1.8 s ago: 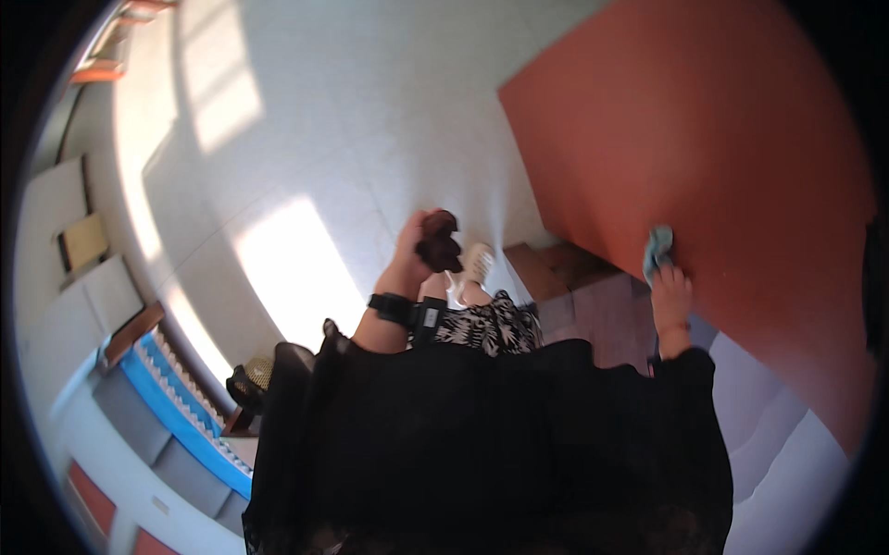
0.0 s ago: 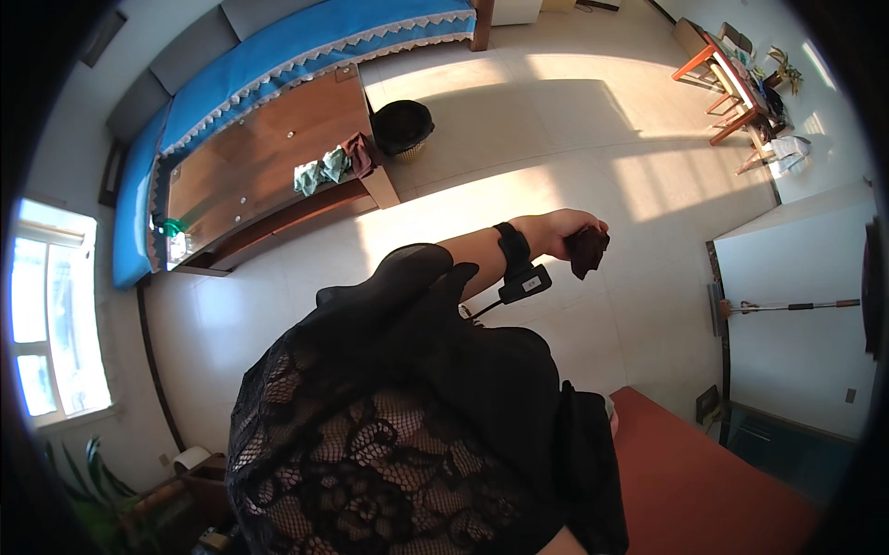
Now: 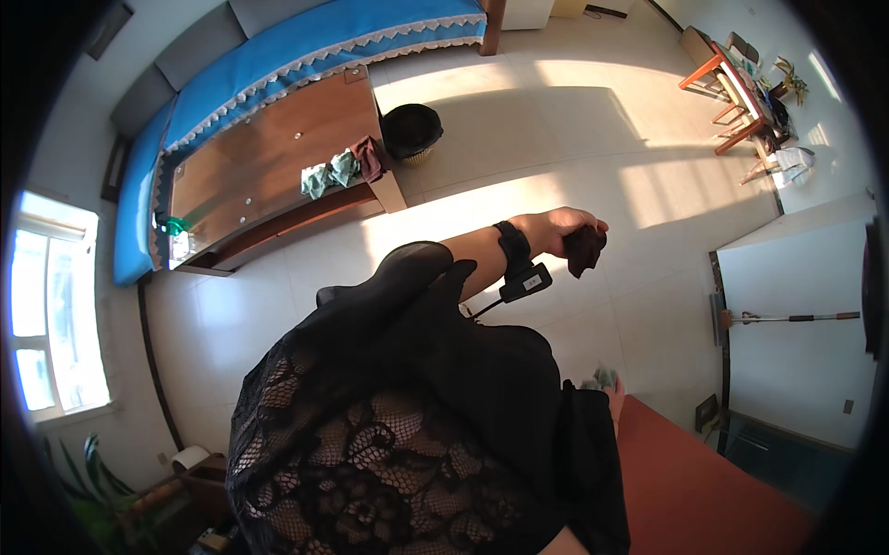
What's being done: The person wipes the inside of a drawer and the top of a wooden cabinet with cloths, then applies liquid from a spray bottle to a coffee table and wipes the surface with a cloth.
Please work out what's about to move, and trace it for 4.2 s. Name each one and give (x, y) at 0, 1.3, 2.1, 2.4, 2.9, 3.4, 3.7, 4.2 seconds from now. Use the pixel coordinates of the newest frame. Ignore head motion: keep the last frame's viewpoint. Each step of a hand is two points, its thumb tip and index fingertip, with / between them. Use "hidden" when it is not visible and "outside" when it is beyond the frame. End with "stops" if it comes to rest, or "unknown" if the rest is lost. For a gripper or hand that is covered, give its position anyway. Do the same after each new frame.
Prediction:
dark brown cloth: (583, 248) (353, 183) (327, 188) (312, 200) (298, 228) (324, 253) (324, 290) (322, 268)
blue-green cloth: (601, 380) (405, 169) (373, 184) (389, 132) (329, 168) (449, 129) (307, 162) (471, 138)
reddish-brown cloth: (368, 158) (368, 158) (354, 158) (320, 161) (307, 186) (328, 201) (333, 234) (336, 215)
blue-green cloth: (342, 168) (342, 168) (350, 178) (322, 180) (300, 210) (323, 229) (326, 263) (328, 245)
pale green cloth: (315, 180) (316, 154) (334, 153) (305, 162) (279, 197) (296, 215) (299, 253) (303, 227)
left hand: (602, 232)/(610, 232) (356, 166)/(328, 169) (334, 165)/(343, 172) (304, 185)/(321, 185) (288, 219)/(298, 211) (324, 246)/(320, 243) (330, 277)/(327, 273) (327, 259)/(326, 256)
right hand: (607, 387)/(614, 371) (390, 157)/(406, 153) (359, 177)/(359, 180) (388, 127)/(390, 128) (334, 178)/(329, 175) (441, 134)/(445, 132) (321, 172)/(320, 168) (462, 130)/(467, 131)

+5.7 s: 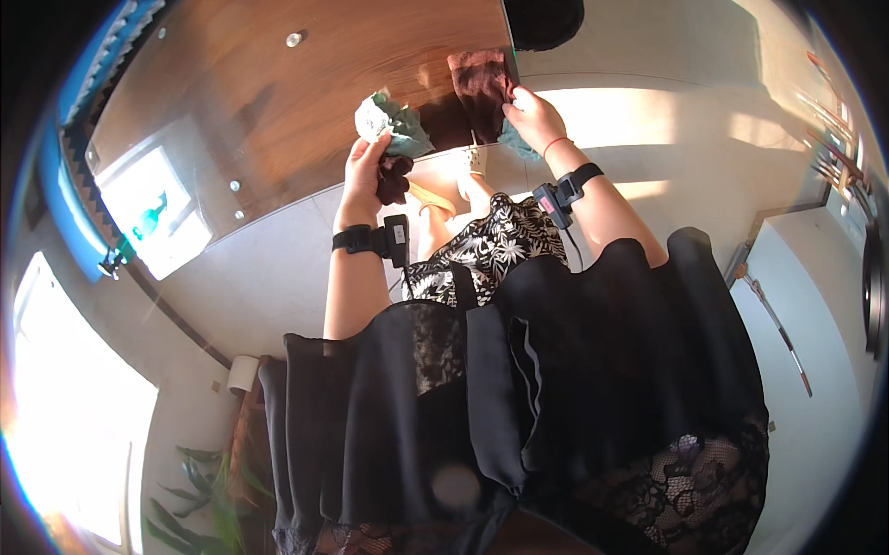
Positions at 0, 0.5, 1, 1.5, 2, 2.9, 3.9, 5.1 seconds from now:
dark brown cloth: (393, 180) (403, 186) (369, 185) (390, 197) (390, 180) (385, 181) (378, 236) hidden
blue-green cloth: (517, 140) (525, 171) (475, 151) (508, 144) (474, 158) (506, 163) (492, 214) (464, 62)
reddish-brown cloth: (481, 90) (474, 103) (457, 90) stops
blue-green cloth: (399, 129) (421, 103) (436, 114) (427, 130) (417, 107) (420, 134) (430, 173) (412, 102)
pale green cloth: (376, 115) (385, 136) (333, 141) stops
left hand: (390, 133)/(399, 139) (396, 153)/(385, 155) (357, 155)/(339, 147) (390, 155)/(392, 156) (391, 146)/(390, 148) (373, 138)/(375, 159) (390, 193)/(383, 161) (389, 121)/(393, 114)
right hand: (506, 107)/(510, 97) (491, 139)/(498, 129) (462, 106)/(448, 109) (488, 105)/(475, 106) (439, 114)/(474, 118) (467, 139)/(487, 143) (437, 210)/(459, 191) (452, 93)/(443, 83)

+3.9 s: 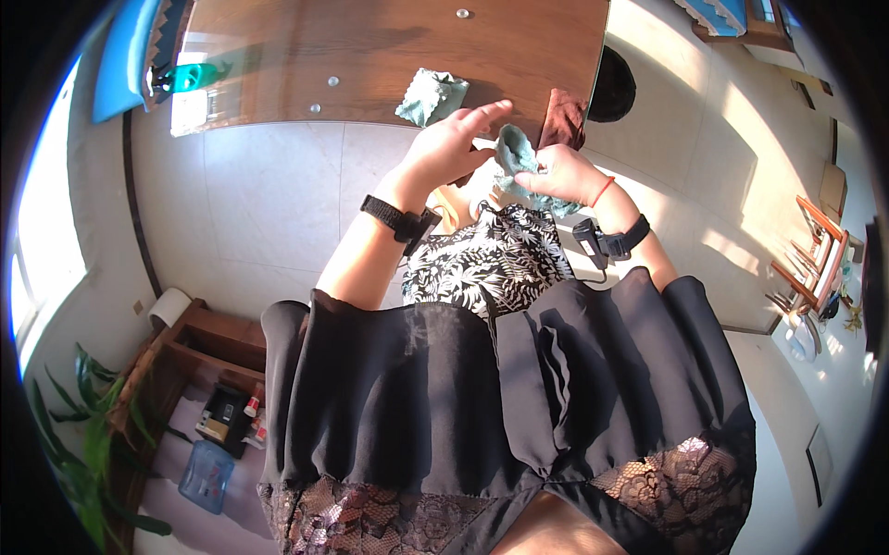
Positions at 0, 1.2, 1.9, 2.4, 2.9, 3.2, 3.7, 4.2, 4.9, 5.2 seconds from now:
dark brown cloth: (461, 178) hidden hidden (397, 134) (434, 157) (384, 121) (375, 140) (372, 139) (398, 147) (455, 149)
blue-green cloth: (556, 203) (554, 99) (516, 160) (491, 162) (484, 150) (529, 124) (534, 95) (517, 128) (499, 164) (498, 175)
blue-green cloth: (515, 155) (503, 105) (502, 121) (510, 107) (546, 113) stops
pale green cloth: (432, 97) (432, 97) (432, 97) (424, 93) (434, 92) (439, 95) (448, 69) (419, 93) (443, 88) (474, 74)
left hand: (494, 149)/(502, 123) (481, 110)/(486, 106) (483, 107)/(472, 105) (390, 103)/(393, 105) (447, 126)/(443, 126) (385, 82)/(384, 75) (382, 122)/(395, 119) (368, 101)/(360, 99) (400, 117)/(395, 121) (477, 122)/(472, 105)
right hand: (520, 179)/(533, 178) (534, 116)/(529, 106) (511, 123)/(523, 119) (466, 128)/(470, 117) (470, 112)/(467, 108) (528, 78)/(522, 70) (508, 120)/(506, 119) (488, 71)/(490, 74) (488, 141)/(484, 113) (492, 156)/(488, 127)

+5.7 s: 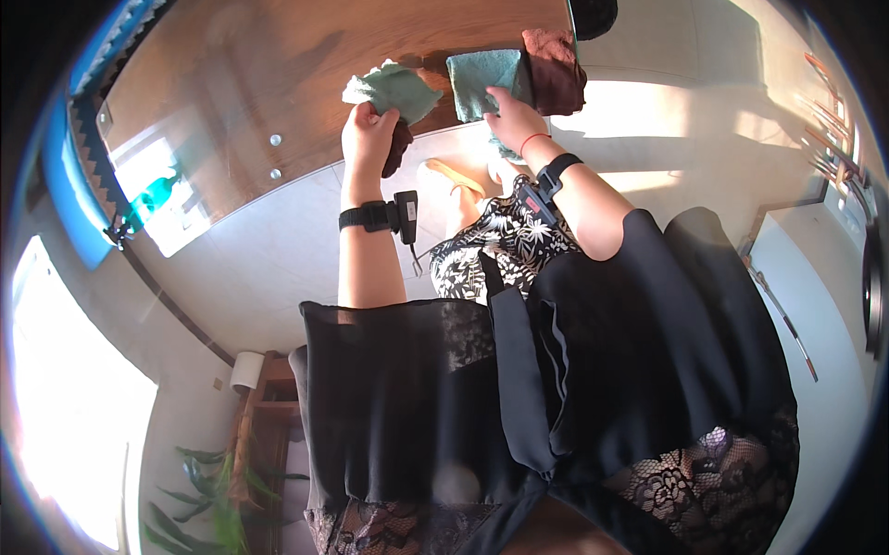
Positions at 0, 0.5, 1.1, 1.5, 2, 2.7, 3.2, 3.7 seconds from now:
dark brown cloth: (397, 146) (423, 136) (443, 155) (427, 147) (419, 154) (320, 157) (279, 184) (275, 212)
blue-green cloth: (504, 147) (515, 155) (492, 149) (494, 141) (534, 121) outside outside (361, 108)
pale green cloth: (392, 92) (461, 72) (464, 75) (464, 72) (591, 46) stops
left hand: (400, 112)/(388, 115) (428, 106)/(418, 100) (463, 117)/(455, 107) (447, 107)/(419, 87) (388, 118)/(389, 118) (289, 157)/(298, 141) (250, 201)/(260, 182) (265, 189)/(275, 171)
right hand: (499, 114)/(501, 90) (507, 126)/(512, 96) (473, 102)/(458, 121) (483, 117)/(501, 109) (503, 89)/(501, 89) (407, 12)/(410, 1) (532, 23)/(539, 28) (427, 83)/(424, 77)

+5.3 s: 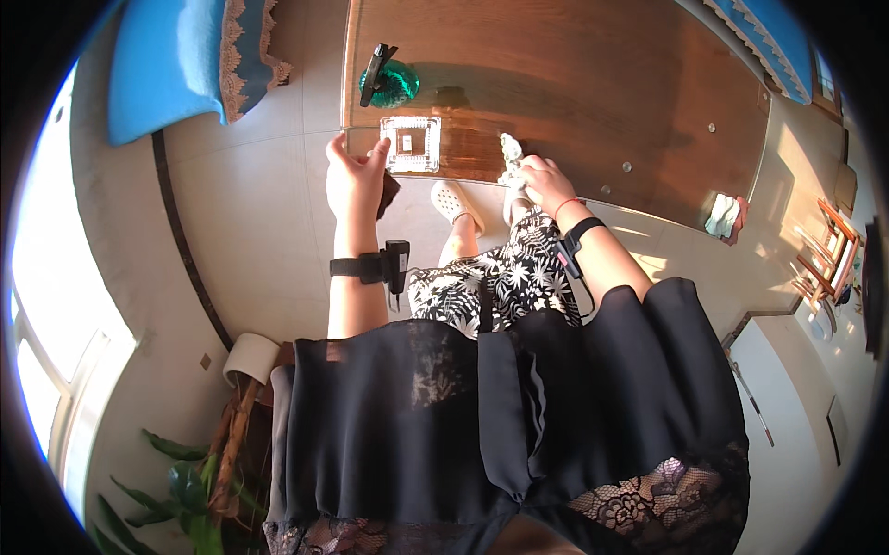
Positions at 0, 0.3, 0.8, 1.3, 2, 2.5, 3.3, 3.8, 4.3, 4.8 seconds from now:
dark brown cloth: (388, 193) (357, 137) (343, 271) (384, 297) (411, 275) (382, 296) (372, 289) (393, 281) (344, 283) (293, 319)
blue-green cloth: (511, 160) (508, 155) (524, 43) (407, 97) (472, 180) (435, 204) (564, 182) (570, 195) (502, 109) (344, 46)
green spray bottle: (390, 83) (370, 88) (333, 206) (367, 242) (425, 215) (383, 237) (372, 233) (399, 223) (343, 229) (276, 277)
square glass ashtray: (410, 144) (410, 144) (410, 144) (410, 144) (410, 144) (394, 150) (560, 133) (571, 137) (564, 126) (564, 126)
left hand: (375, 150)/(336, 152) (358, 99)/(335, 100) (316, 245)/(311, 251) (359, 277)/(353, 279) (409, 238)/(391, 238) (369, 267)/(356, 274) (363, 257)/(352, 264) (383, 247)/(364, 247) (336, 251)/(324, 250) (284, 286)/(279, 288)
right hand: (519, 183)/(509, 175) (513, 162)/(512, 157) (516, 49)/(515, 54) (418, 88)/(411, 87) (493, 177)/(489, 173) (415, 168)/(431, 179) (570, 148)/(564, 150) (579, 157)/(571, 179) (489, 113)/(495, 121) (352, 53)/(362, 55)

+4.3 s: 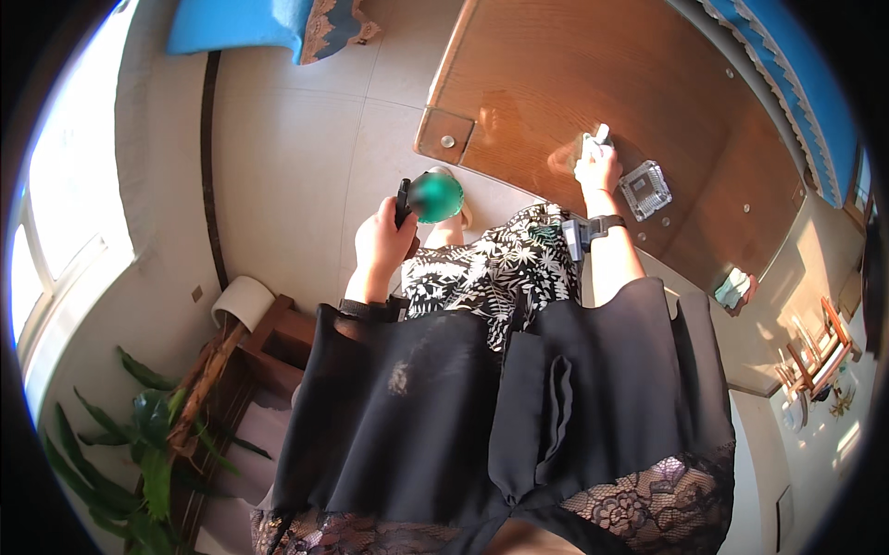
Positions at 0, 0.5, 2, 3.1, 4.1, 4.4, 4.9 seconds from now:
dark brown cloth: (411, 247) (339, 264) (317, 400) hidden (251, 402) (247, 388) (236, 348)
blue-green cloth: (594, 143) (483, 30) (459, 201) (304, 330) (325, 362) (326, 365) (327, 382)
green spray bottle: (432, 197) (336, 218) (296, 397) (250, 407) (242, 392) (234, 402) hidden
left hand: (415, 214)/(400, 209) (341, 229)/(334, 230) (295, 390)/(294, 386) (250, 410)/(252, 410) (242, 400)/(235, 399) (245, 392)/(244, 390) (224, 335)/(233, 333)
right hand: (583, 142)/(584, 150) (489, 41)/(494, 46) (459, 192)/(444, 183) (293, 324)/(294, 326) (318, 372)/(318, 353) (327, 373)/(327, 360) (336, 396)/(334, 382)

